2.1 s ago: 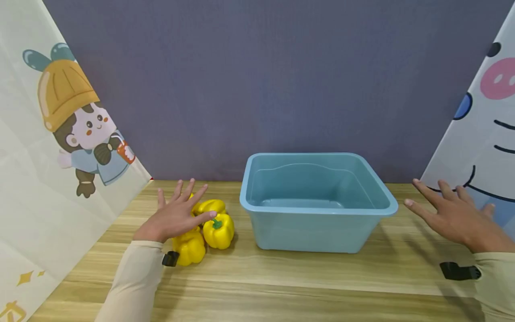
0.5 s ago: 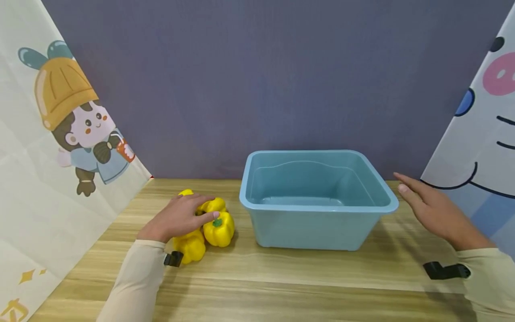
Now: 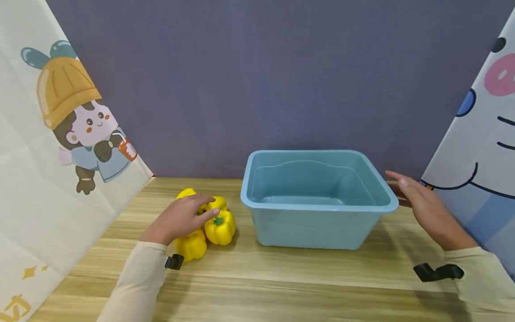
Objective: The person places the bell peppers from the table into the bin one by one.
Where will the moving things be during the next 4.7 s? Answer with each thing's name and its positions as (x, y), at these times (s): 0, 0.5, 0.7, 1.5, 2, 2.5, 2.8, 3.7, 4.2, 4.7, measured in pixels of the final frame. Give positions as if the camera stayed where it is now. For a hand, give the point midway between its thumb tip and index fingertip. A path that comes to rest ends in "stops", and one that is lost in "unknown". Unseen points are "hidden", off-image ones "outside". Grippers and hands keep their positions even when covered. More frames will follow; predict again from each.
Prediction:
left hand: (217, 208) (211, 206) (208, 207) (184, 224) (176, 219) (162, 223) (163, 224) (168, 229) stops
right hand: (398, 179) (393, 167) (392, 167) (389, 200) (386, 202) (387, 217) stops

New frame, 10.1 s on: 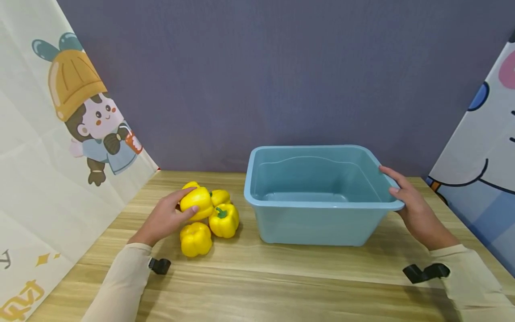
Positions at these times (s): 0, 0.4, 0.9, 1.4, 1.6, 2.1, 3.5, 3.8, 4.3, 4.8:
yellow bell pepper: (196, 204) (198, 202) (205, 196) (210, 192) (212, 190) (214, 186) (236, 164) (236, 160) (243, 160) (250, 157)
left hand: (198, 198) (200, 197) (207, 193) (212, 189) (214, 187) (215, 181) (236, 159) (236, 157) (242, 156) (249, 153)
right hand: (390, 178) (389, 178) (389, 177) (389, 177) (390, 177) (390, 178) (387, 164) (387, 164) (389, 169) (389, 169)

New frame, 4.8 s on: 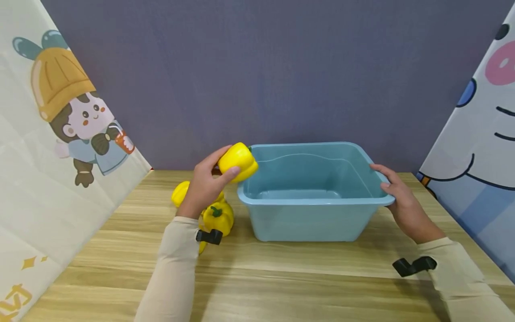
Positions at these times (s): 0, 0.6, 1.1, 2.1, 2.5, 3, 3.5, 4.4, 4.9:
yellow bell pepper: (237, 162) (252, 161) (258, 163) (262, 179) (263, 182) (266, 179) (271, 177) (273, 166) (273, 160)
left hand: (237, 158) (252, 157) (258, 158) (265, 175) (267, 178) (271, 174) (278, 173) (279, 163) (280, 155)
right hand: (380, 175) (381, 170) (381, 170) (381, 186) (381, 187) (382, 186) (381, 181) (381, 186) (382, 185)

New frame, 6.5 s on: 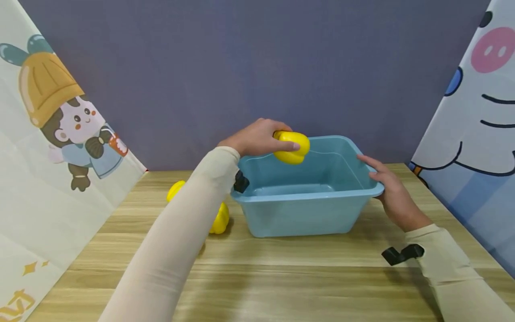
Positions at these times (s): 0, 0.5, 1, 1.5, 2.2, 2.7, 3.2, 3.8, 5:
yellow bell pepper: (291, 148) (298, 152) (302, 154) (310, 161) (276, 188) stops
left hand: (299, 143) (307, 148) (312, 149) (321, 156) (328, 153) (315, 152) (303, 144) (284, 146) (274, 154)

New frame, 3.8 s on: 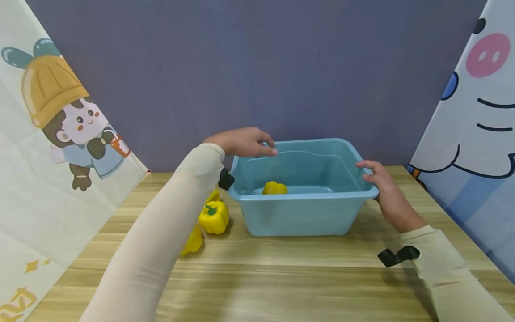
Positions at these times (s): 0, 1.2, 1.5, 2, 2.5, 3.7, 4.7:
left hand: (280, 152) (267, 160) (259, 163) (244, 173) (232, 182) (201, 210) (192, 216)
right hand: (364, 168) (362, 177) (363, 177) (363, 177) (363, 177) (363, 184) (363, 183)

